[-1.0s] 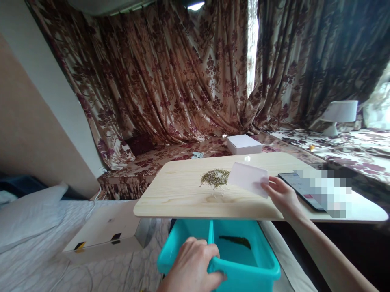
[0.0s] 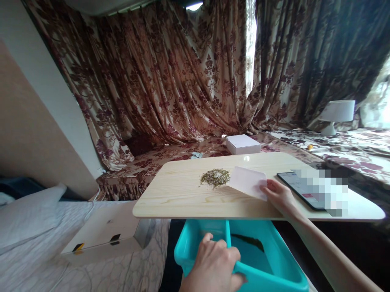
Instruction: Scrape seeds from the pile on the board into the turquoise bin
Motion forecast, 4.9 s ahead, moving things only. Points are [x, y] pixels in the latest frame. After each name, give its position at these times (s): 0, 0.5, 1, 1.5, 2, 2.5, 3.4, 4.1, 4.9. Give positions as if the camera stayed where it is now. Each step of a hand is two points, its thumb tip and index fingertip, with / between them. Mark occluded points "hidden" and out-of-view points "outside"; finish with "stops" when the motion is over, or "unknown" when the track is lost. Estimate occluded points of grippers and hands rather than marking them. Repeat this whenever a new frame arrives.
white plastic scraper: [247, 182] [239, 194] [239, 184] [228, 193] [245, 183] [237, 185] [225, 190] [241, 174] [244, 177]
turquoise two-compartment bin: [238, 258] [246, 255] [245, 252] [242, 243] [241, 247] [242, 248] [240, 241] [210, 246] [212, 249]
left hand: [241, 275]/[238, 267] [260, 279]/[247, 264] [258, 280]/[247, 263] [255, 274]/[245, 262] [253, 276]/[243, 262] [252, 279]/[242, 263] [241, 257]/[243, 259] [213, 271]/[212, 262] [216, 275]/[215, 263]
right hand: [260, 185]/[260, 182] [251, 196]/[251, 194] [248, 184]/[250, 184] [239, 193]/[240, 193] [256, 185]/[257, 185] [249, 186]/[249, 184] [234, 190]/[236, 191] [253, 175]/[251, 171] [257, 178]/[255, 174]

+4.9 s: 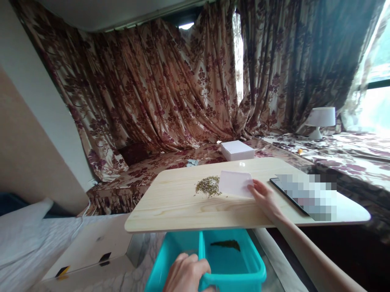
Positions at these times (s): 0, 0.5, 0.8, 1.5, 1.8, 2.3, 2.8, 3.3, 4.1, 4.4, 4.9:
white plastic scraper: [236, 184] [240, 186] [236, 186] [244, 189] [241, 189] [251, 193] [241, 202] [241, 189] [236, 186] [236, 186] [233, 186]
left hand: outside/[210, 278] [211, 286]/[211, 278] [211, 286]/[211, 276] [211, 285]/[210, 276] [213, 282]/[211, 278] [212, 281]/[211, 277] [210, 284]/[209, 276] stops
right hand: [249, 185]/[246, 181] [252, 188]/[249, 183] [248, 186]/[245, 182] [258, 190]/[255, 186] [253, 189]/[251, 186] [264, 196]/[264, 192] [253, 205]/[254, 201] [254, 191]/[254, 188] [248, 186]/[246, 184] [248, 186]/[247, 184] [244, 185]/[243, 183]

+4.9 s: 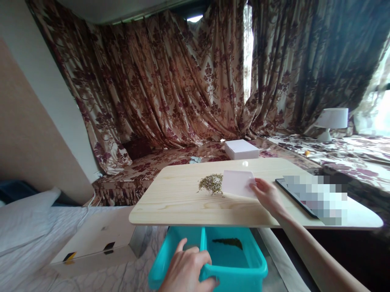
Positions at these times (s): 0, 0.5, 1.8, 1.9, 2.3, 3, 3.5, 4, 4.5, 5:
white plastic scraper: [239, 184] [240, 186] [240, 192] [238, 196] [242, 189] [235, 188] [235, 186] [234, 192] [230, 204] [227, 185]
turquoise two-compartment bin: [208, 261] [208, 261] [207, 263] [207, 263] [207, 264] [206, 265] [205, 265] [204, 265] [202, 266] [191, 267]
left hand: [212, 282]/[211, 272] [213, 283]/[211, 270] [212, 281]/[211, 270] [212, 280]/[210, 272] [211, 280]/[209, 273] [211, 279]/[209, 273] [209, 277]/[208, 272] [207, 276]/[205, 273] [206, 276]/[204, 271] [197, 281]/[194, 275]
right hand: [251, 184]/[249, 182] [252, 185]/[251, 182] [252, 192]/[251, 190] [251, 195]/[250, 194] [253, 190]/[253, 188] [247, 186]/[246, 184] [247, 187]/[246, 184] [246, 190]/[245, 189] [243, 201]/[242, 201] [238, 185]/[238, 184]

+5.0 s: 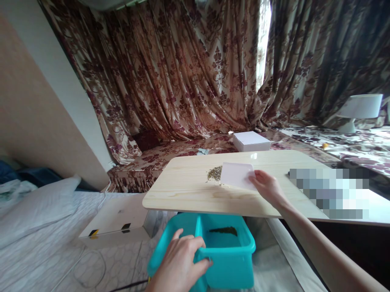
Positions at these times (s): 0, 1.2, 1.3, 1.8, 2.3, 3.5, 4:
white plastic scraper: [238, 176] [229, 184] [229, 192] [278, 179] [263, 177] [252, 176] [253, 177]
turquoise two-compartment bin: [203, 249] [201, 249] [201, 250] [239, 256] [237, 255] [237, 255] [240, 259]
left hand: [209, 261]/[206, 256] [205, 260]/[203, 256] [205, 262]/[203, 259] [244, 277]/[243, 266] [240, 280]/[241, 265] [224, 271]/[236, 256] [248, 280]/[241, 267]
right hand: [250, 176]/[249, 175] [239, 183]/[240, 183] [241, 189]/[241, 190] [294, 183]/[294, 180] [277, 180]/[276, 177] [265, 178]/[264, 175] [266, 178]/[265, 176]

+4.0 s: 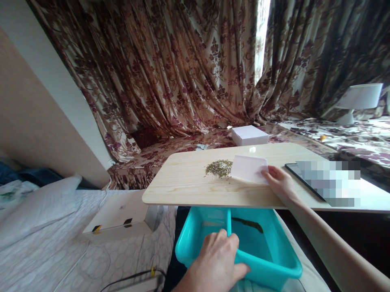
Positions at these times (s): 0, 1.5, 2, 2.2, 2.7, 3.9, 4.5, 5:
turquoise two-compartment bin: [235, 247] [216, 241] [215, 242] [215, 242] [214, 242] [212, 242] stops
left hand: [243, 266]/[237, 254] [223, 246]/[220, 240] [222, 245]/[219, 240] [222, 244]/[219, 239] [222, 245]/[218, 241] [220, 243]/[215, 238] stops

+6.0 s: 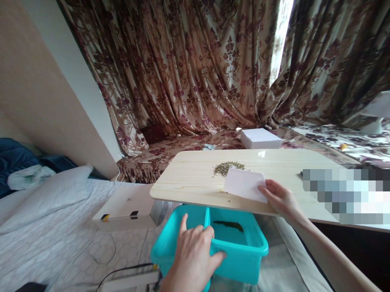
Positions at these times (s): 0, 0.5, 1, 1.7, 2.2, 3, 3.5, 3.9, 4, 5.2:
white plastic scraper: [246, 185] [276, 174] [276, 175] [276, 175] [281, 177] [275, 174] [273, 173] [277, 175] [277, 177] [283, 181]
turquoise two-compartment bin: [210, 245] [238, 249] [245, 248] [243, 248] [243, 247] [242, 248] [241, 248] [240, 247] [239, 247] [235, 246]
left hand: [219, 249]/[215, 244] [253, 266]/[240, 253] [260, 267]/[247, 253] [260, 265]/[246, 250] [257, 265]/[245, 250] [254, 260]/[245, 251] [253, 260]/[244, 252] [252, 259]/[243, 251] [252, 258]/[243, 251] [247, 257]/[241, 249]
right hand: [256, 185]/[258, 185] [292, 178]/[293, 174] unknown

